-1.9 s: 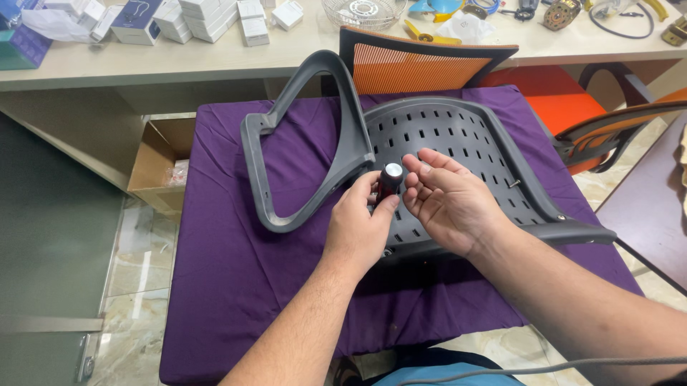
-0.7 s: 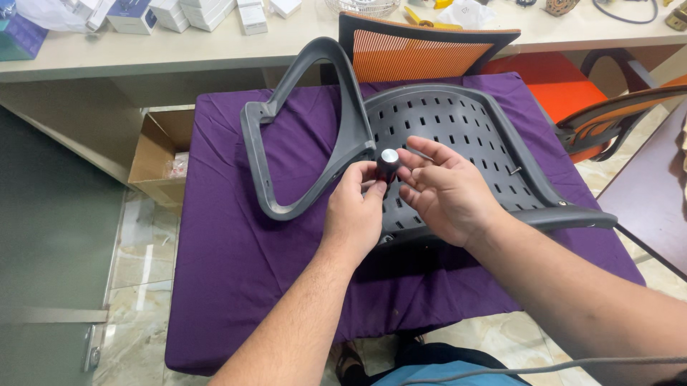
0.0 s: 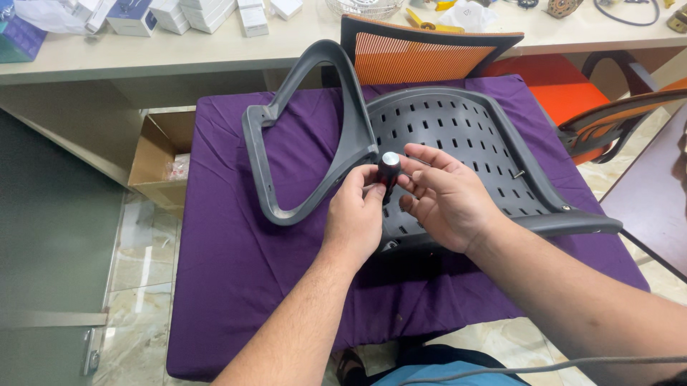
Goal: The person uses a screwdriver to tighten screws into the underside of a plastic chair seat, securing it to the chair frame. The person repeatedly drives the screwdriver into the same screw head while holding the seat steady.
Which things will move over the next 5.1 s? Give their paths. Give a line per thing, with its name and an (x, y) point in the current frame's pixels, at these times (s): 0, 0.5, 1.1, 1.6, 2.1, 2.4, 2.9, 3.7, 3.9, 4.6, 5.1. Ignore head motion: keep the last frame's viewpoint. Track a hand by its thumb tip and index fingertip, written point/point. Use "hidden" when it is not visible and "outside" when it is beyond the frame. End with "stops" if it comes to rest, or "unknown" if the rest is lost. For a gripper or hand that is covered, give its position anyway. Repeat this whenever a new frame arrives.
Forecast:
left hand: (381, 185)/(381, 172) (379, 186)/(380, 173) (382, 188)/(383, 177) (389, 187)/(393, 170) (398, 197)/(391, 181) (397, 196)/(389, 184) (401, 192)/(390, 177) (396, 192)/(387, 183) (398, 196)/(385, 176) (399, 195)/(385, 176) (402, 192)/(394, 177)
right hand: (412, 164)/(409, 148) (418, 171)/(415, 150) (420, 168)/(419, 144) (403, 175)/(392, 158) (395, 187)/(392, 162) (392, 187)/(390, 161) (394, 184)/(383, 157) (393, 184)/(386, 162) (392, 181)/(381, 159) (389, 186)/(385, 163) (398, 174)/(381, 157)

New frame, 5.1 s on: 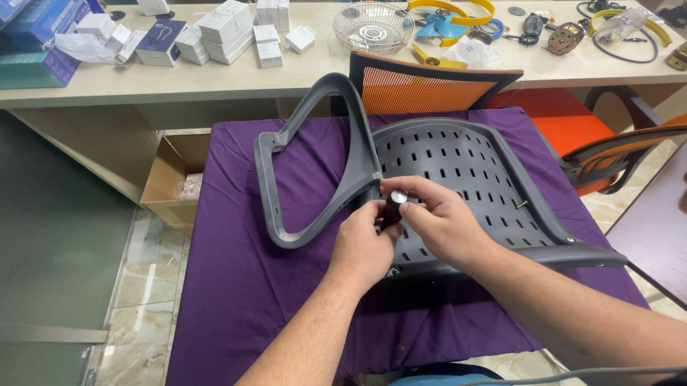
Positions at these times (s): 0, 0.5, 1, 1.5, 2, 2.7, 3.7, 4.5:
red and black screwdriver with silver cap: (393, 208) (397, 208) (394, 205) (393, 208) (392, 208) (393, 211) (393, 199) (395, 190)
right hand: (401, 206)/(384, 188) (397, 206)/(391, 195) (400, 203)/(385, 189) (394, 207)/(391, 193) (402, 207)/(388, 191) (396, 210)/(385, 194) (398, 204)/(385, 181) (391, 193)/(392, 179)

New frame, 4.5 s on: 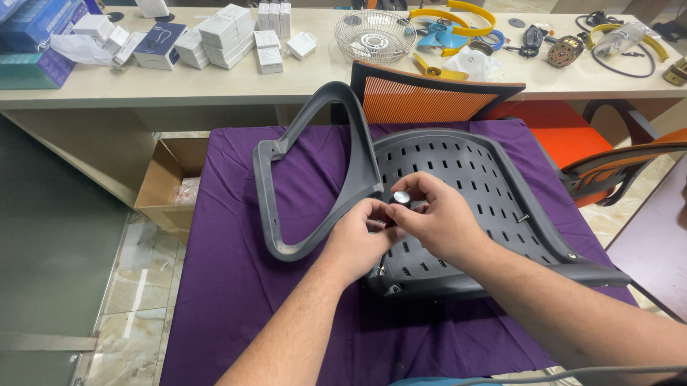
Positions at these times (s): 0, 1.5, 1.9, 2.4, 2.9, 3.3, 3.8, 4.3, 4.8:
red and black screwdriver with silver cap: (396, 206) (393, 215) (390, 215) (390, 213) (386, 216) (385, 216) (392, 219) stops
right hand: (393, 209)/(393, 194) (403, 217)/(386, 202) (397, 214)/(385, 200) (398, 212)/(383, 199) (396, 215)/(382, 201) (392, 221)/(387, 203) (400, 217)/(379, 200) (392, 222)/(386, 205) (403, 222)/(385, 205)

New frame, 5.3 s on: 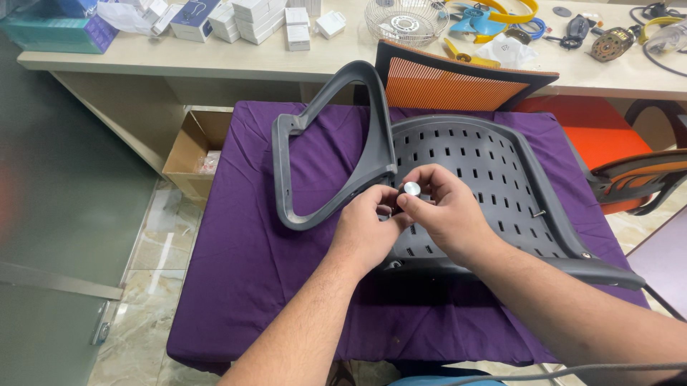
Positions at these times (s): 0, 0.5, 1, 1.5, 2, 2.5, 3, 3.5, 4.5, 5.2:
red and black screwdriver with silver cap: (406, 197) (404, 197) (401, 207) (409, 211) (413, 213) (407, 211) (405, 201) stops
left hand: (410, 216)/(399, 199) (399, 207)/(402, 194) (402, 238)/(395, 215) (385, 247)/(381, 237) (389, 255)/(377, 239) (391, 254)/(378, 239) (421, 214)/(411, 200) (417, 224)/(406, 210) (412, 226)/(399, 200) (411, 225)/(398, 200)
right hand: (404, 196)/(403, 183) (405, 192)/(388, 172) (412, 205)/(393, 184) (427, 212)/(402, 188) (419, 182)/(443, 196) (406, 201)/(434, 198) (403, 191)/(432, 200) (407, 202)/(399, 190) (401, 214)/(406, 193) (402, 209)/(409, 190)

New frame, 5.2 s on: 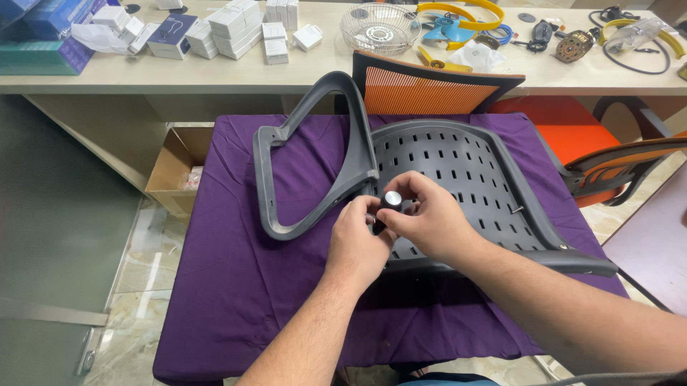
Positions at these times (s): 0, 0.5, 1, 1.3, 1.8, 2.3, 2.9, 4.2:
right hand: (383, 214)/(389, 195) (390, 218)/(380, 190) (387, 215)/(381, 191) (389, 213)/(377, 195) (382, 219)/(383, 197) (387, 217)/(374, 194) (386, 215)/(378, 192) (380, 214)/(382, 194)

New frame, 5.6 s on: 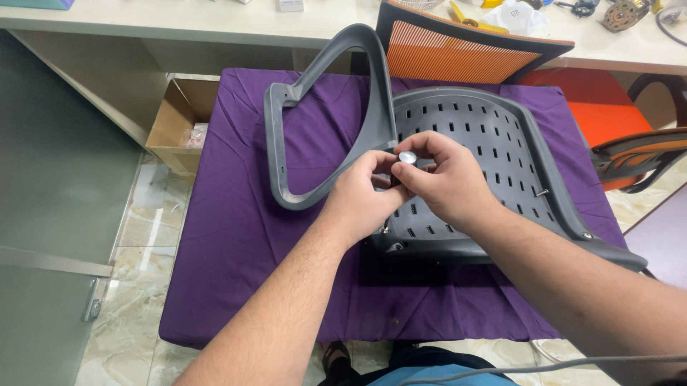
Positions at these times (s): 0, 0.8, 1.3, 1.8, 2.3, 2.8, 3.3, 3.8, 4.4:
left hand: (409, 188)/(396, 163) (403, 180)/(399, 166) (409, 182)/(396, 165) (409, 188)/(402, 174) (405, 188)/(403, 176) (407, 191)/(396, 178) (409, 187)/(403, 172) (414, 195)/(396, 178) (408, 191)/(399, 173)
right hand: (398, 167)/(396, 153) (403, 164)/(393, 144) (404, 170)/(396, 151) (405, 175)/(399, 155) (410, 171)/(396, 158) (404, 178)/(403, 161) (414, 176)/(400, 156) stops

